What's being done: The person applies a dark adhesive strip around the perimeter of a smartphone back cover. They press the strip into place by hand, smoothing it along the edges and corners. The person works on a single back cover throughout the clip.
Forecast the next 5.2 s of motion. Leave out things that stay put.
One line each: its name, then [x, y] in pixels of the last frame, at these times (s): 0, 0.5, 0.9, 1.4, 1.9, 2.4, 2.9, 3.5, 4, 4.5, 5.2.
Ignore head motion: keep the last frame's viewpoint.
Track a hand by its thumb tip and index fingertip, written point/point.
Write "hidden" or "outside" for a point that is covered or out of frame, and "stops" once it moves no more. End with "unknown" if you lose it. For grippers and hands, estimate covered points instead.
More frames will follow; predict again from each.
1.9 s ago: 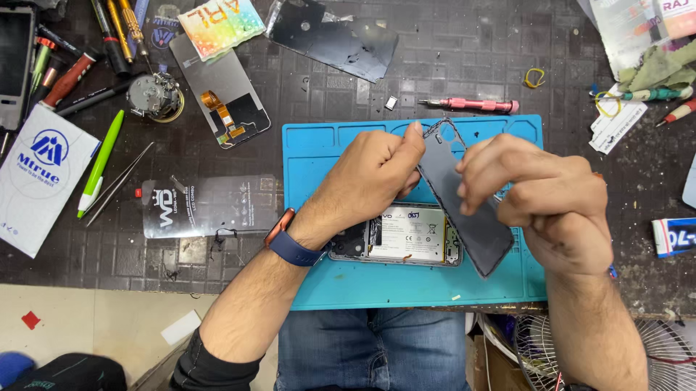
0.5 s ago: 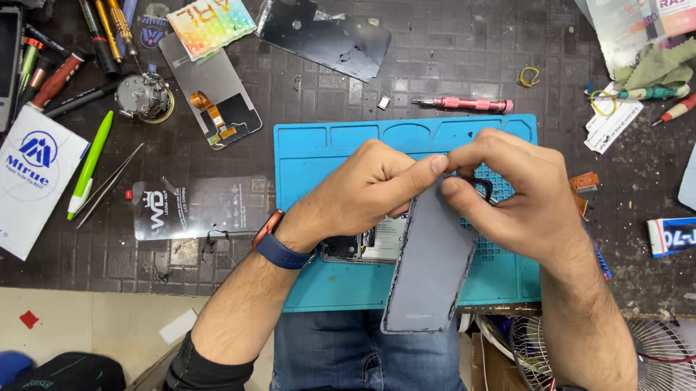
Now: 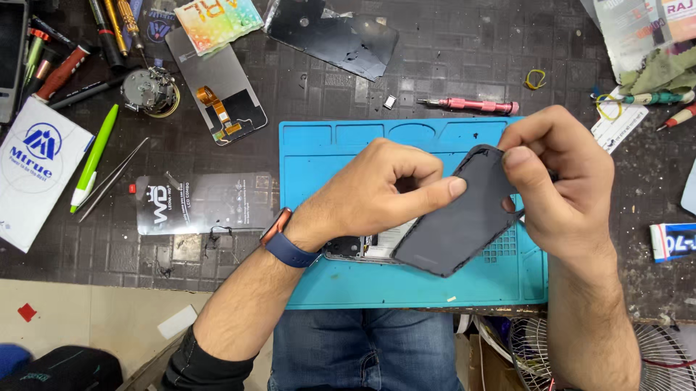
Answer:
dark gray smartphone back cover: [460, 212] [459, 245] [455, 247] [456, 244] [458, 210] [453, 210] [452, 212] [451, 215] [453, 215] [482, 197] [470, 221]
left hand: [458, 187]/[404, 208] [433, 221]/[402, 226] [422, 229]/[409, 230] [421, 238]/[417, 236] [445, 186]/[423, 201] [432, 210]/[417, 212] [424, 214]/[424, 212] [430, 214]/[417, 214] [422, 213]/[419, 211] [449, 172]/[454, 159] [444, 190]/[441, 186]
right hand: [512, 152]/[508, 156] [474, 175]/[475, 178] [467, 187]/[468, 186] [474, 181]/[477, 180] [506, 147]/[514, 159] [498, 178]/[520, 173] [501, 177]/[520, 174] [498, 179]/[516, 177] [501, 179]/[521, 176] [571, 132]/[568, 145] [496, 142]/[500, 157]

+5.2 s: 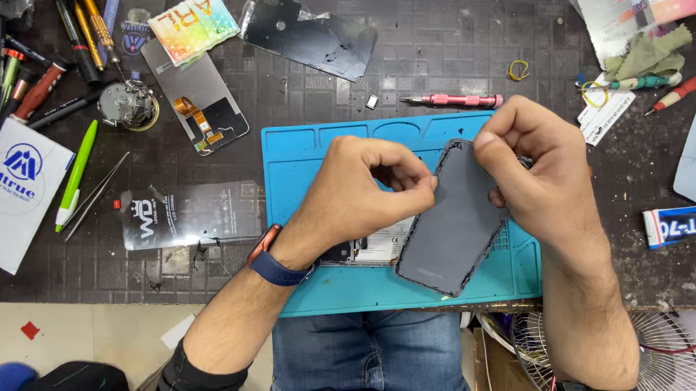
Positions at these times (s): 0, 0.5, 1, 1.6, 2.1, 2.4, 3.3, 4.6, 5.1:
dark gray smartphone back cover: [460, 218] [453, 219] [451, 210] [453, 205] [457, 204] [453, 208] [437, 211] [438, 216] [431, 241]
left hand: [431, 188]/[429, 184] [428, 194]/[423, 187] [422, 170]/[411, 168] [433, 182]/[426, 176] [399, 161]/[382, 183] [440, 170]/[427, 174] [437, 198]/[429, 202] [433, 192]/[421, 201] [428, 193]/[417, 207]
right hand: [481, 137]/[486, 151] [472, 142]/[478, 154] [475, 133]/[482, 147] [488, 125]/[489, 139] [496, 125]/[494, 141] [504, 137]/[501, 150] [513, 210]/[537, 182] [517, 212]/[533, 183] [508, 276]/[478, 202]

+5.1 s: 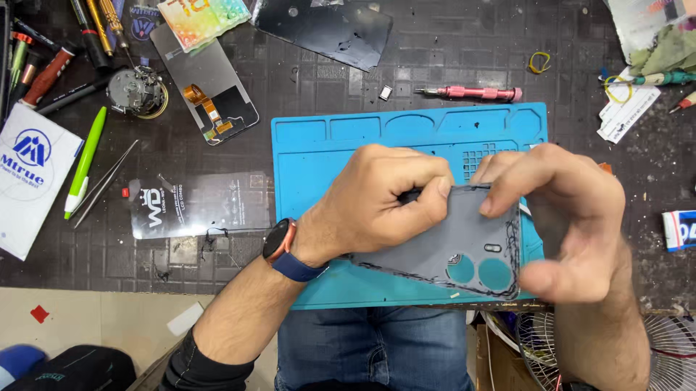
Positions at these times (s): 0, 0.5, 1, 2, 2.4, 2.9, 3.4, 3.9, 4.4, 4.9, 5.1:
dark gray smartphone back cover: [444, 238] [432, 180] [402, 158] [428, 215] [430, 218] stops
left hand: [442, 189]/[429, 202] [232, 108]/[265, 51] [437, 182]/[464, 160] [425, 239]/[428, 222] [426, 243]/[418, 234] [425, 246]/[413, 240] [430, 246]/[425, 235] [428, 244]/[417, 238] [432, 242]/[427, 227] [438, 240]/[448, 193] [431, 243]/[441, 193]
right hand: [525, 276]/[494, 199] [529, 180]/[551, 167] [471, 220]/[491, 206] [457, 262]/[457, 250] [446, 259]/[447, 252] [449, 260]/[450, 253] [444, 265]/[455, 251] [453, 259]/[458, 244] [446, 262]/[454, 247] [439, 260]/[449, 254] [439, 263]/[448, 257]

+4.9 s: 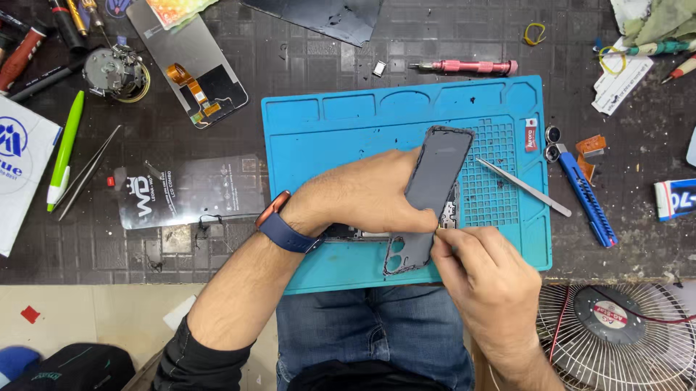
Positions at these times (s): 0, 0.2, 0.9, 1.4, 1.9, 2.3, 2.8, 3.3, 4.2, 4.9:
dark gray smartphone back cover: [428, 201] [428, 202] [431, 201] [430, 202] [435, 194] [439, 196] [444, 198] [440, 199] [427, 204] [430, 201]
left hand: [435, 219]/[443, 173] [428, 222]/[437, 173] [431, 223]/[433, 188] [426, 224]/[435, 179] [431, 220]/[426, 207] [432, 224]/[417, 218] [435, 224]/[419, 215] [435, 224]/[423, 213] [428, 224]/[413, 214] [431, 224]/[413, 216]
right hand: [437, 239]/[446, 233] [436, 242]/[445, 236] [454, 228]/[461, 219] [516, 215]/[521, 216] [468, 223]/[482, 220] [454, 230]/[467, 224] [461, 233]/[471, 225] [464, 234]/[471, 228] [451, 231]/[459, 226] [452, 230]/[466, 222]

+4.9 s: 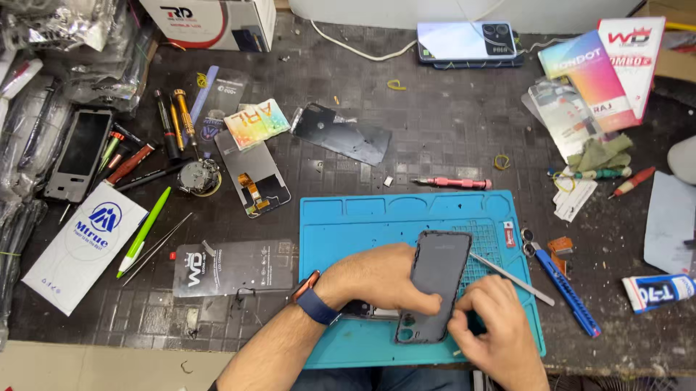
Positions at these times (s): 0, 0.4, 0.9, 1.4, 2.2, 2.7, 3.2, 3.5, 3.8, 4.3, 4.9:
right hand: [455, 315]/[466, 308] [473, 312]/[478, 308] [449, 316]/[459, 309] [454, 315]/[464, 309] [471, 300]/[473, 294] [453, 315]/[461, 304] [454, 310]/[460, 303] [453, 313]/[461, 306] [455, 314]/[460, 303] [462, 310]/[463, 302] [456, 314]/[462, 304]

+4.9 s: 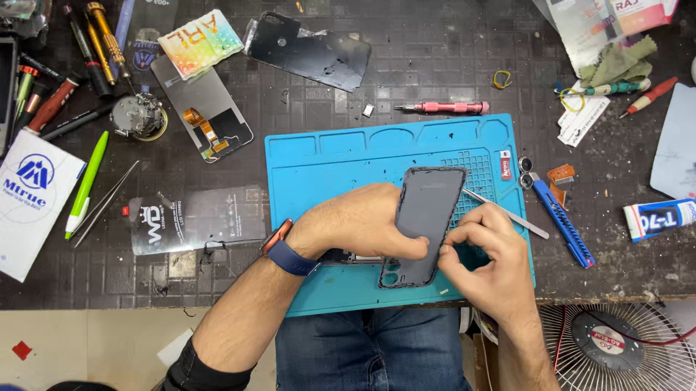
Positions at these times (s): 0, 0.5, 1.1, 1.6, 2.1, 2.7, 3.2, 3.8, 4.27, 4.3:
dark gray smartphone back cover: [422, 227] [421, 224] [419, 236] [413, 251] [385, 261] [380, 263] [383, 268] stops
left hand: [421, 247]/[399, 240] [420, 245]/[405, 238] [415, 261]/[406, 245] [432, 227]/[430, 227] [416, 240]/[418, 240] [414, 241]/[410, 243] [417, 251]/[412, 243] stops
right hand: [444, 252]/[451, 242] [446, 245]/[451, 238] [446, 255]/[455, 249] [442, 261]/[453, 255] [458, 237]/[456, 234] [439, 226]/[438, 216] [448, 229]/[446, 221] [452, 223]/[445, 222] [450, 229]/[447, 222] [451, 229]/[447, 221]

